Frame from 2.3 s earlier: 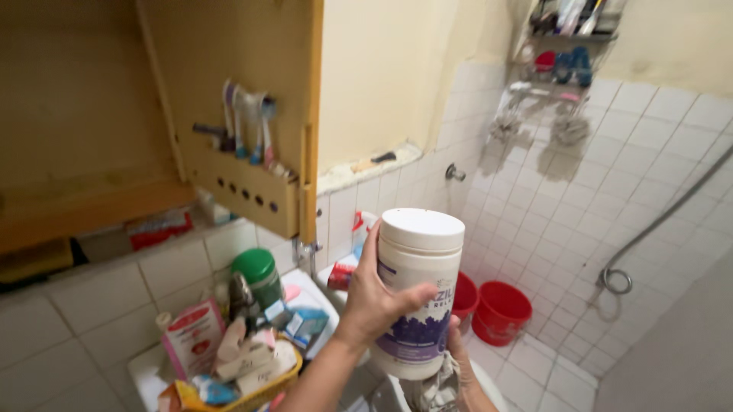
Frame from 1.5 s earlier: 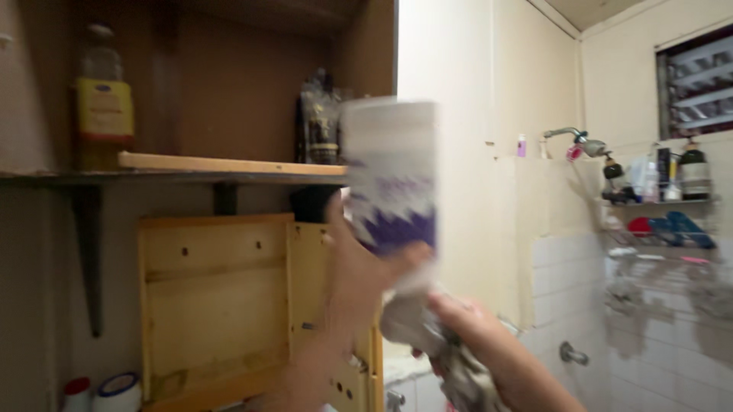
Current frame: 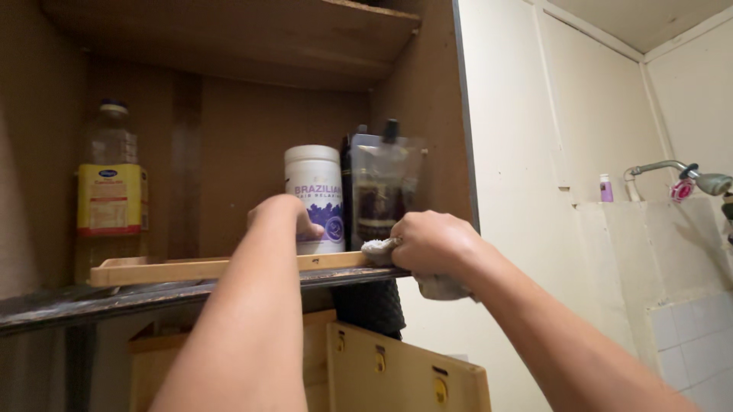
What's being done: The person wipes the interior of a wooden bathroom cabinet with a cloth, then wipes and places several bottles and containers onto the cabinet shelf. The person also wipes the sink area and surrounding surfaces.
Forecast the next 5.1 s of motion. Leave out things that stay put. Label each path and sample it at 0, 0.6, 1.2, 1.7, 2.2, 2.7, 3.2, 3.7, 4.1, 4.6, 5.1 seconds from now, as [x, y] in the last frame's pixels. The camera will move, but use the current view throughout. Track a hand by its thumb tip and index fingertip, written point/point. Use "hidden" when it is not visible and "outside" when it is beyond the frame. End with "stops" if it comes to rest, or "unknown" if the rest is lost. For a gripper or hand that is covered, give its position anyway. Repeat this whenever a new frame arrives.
grey-white cleaning cloth: [421, 272] [392, 236] [389, 237] [389, 236] [390, 235] [396, 239] [394, 239] [410, 244] [403, 239] [400, 235] [397, 232]
clear and black spouted pouch: [385, 189] [370, 200] [373, 198] [374, 194] [372, 190] [372, 191] [368, 195] [378, 188] [380, 185] [382, 188] [375, 193]
left hand: [323, 236]/[295, 226] [320, 247]/[315, 234] [321, 252]/[314, 233] [346, 223]/[331, 232] [352, 215]/[358, 228] [361, 220]/[357, 232] [355, 220]/[343, 212] [369, 235]/[352, 229] [381, 228]/[356, 234] [344, 192]/[334, 202] [335, 215]/[332, 211]
right hand: [405, 252]/[396, 249] [379, 222]/[387, 199] [377, 223]/[379, 211] [389, 224]/[382, 207] [392, 223]/[389, 197] [392, 231]/[395, 224] [392, 228]/[402, 219] [395, 233]/[406, 232] [395, 231]/[413, 224] [402, 227]/[403, 214] [403, 219]/[399, 201]

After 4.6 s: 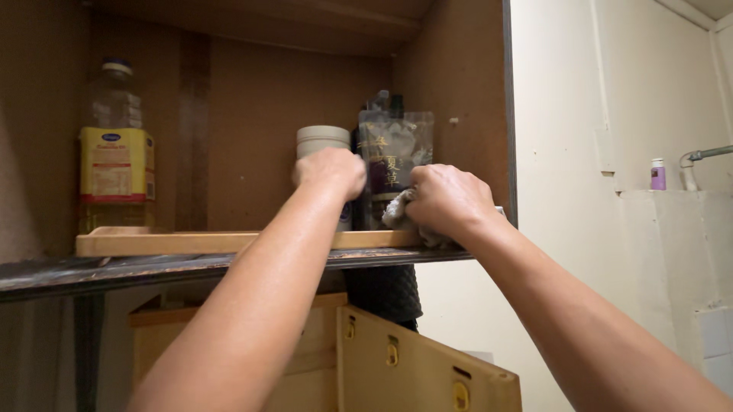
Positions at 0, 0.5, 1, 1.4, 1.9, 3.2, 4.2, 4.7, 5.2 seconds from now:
grey-white cleaning cloth: [415, 217] [411, 213] [571, 266] outside outside outside outside outside outside
clear and black spouted pouch: [396, 164] [378, 155] stops
left hand: [355, 167]/[344, 178] [342, 192]/[340, 187] [502, 223]/[490, 199] outside outside outside outside outside outside
right hand: [417, 208]/[419, 194] [418, 198]/[415, 178] [513, 218]/[503, 208] outside/[700, 411] outside outside outside outside outside

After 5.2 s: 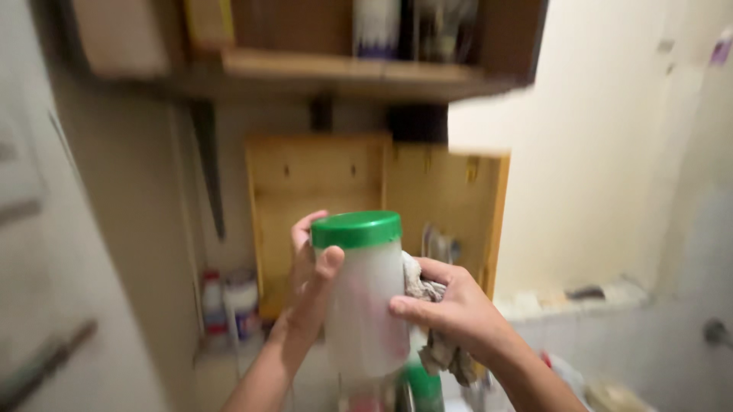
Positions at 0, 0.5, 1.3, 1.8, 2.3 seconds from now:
grey-white cleaning cloth: [435, 326] [388, 86] [459, 57] [461, 65] [458, 64]
translucent jar with green lid: [363, 293] [303, 3] outside [378, 42] [377, 40]
left hand: [336, 251]/[324, 213] outside outside [398, 34]/[347, 12] [396, 46]/[347, 11]
right hand: [393, 305]/[386, 275] [335, 13]/[340, 7] [427, 32]/[434, 30] [431, 55]/[434, 52] [429, 52]/[435, 49]

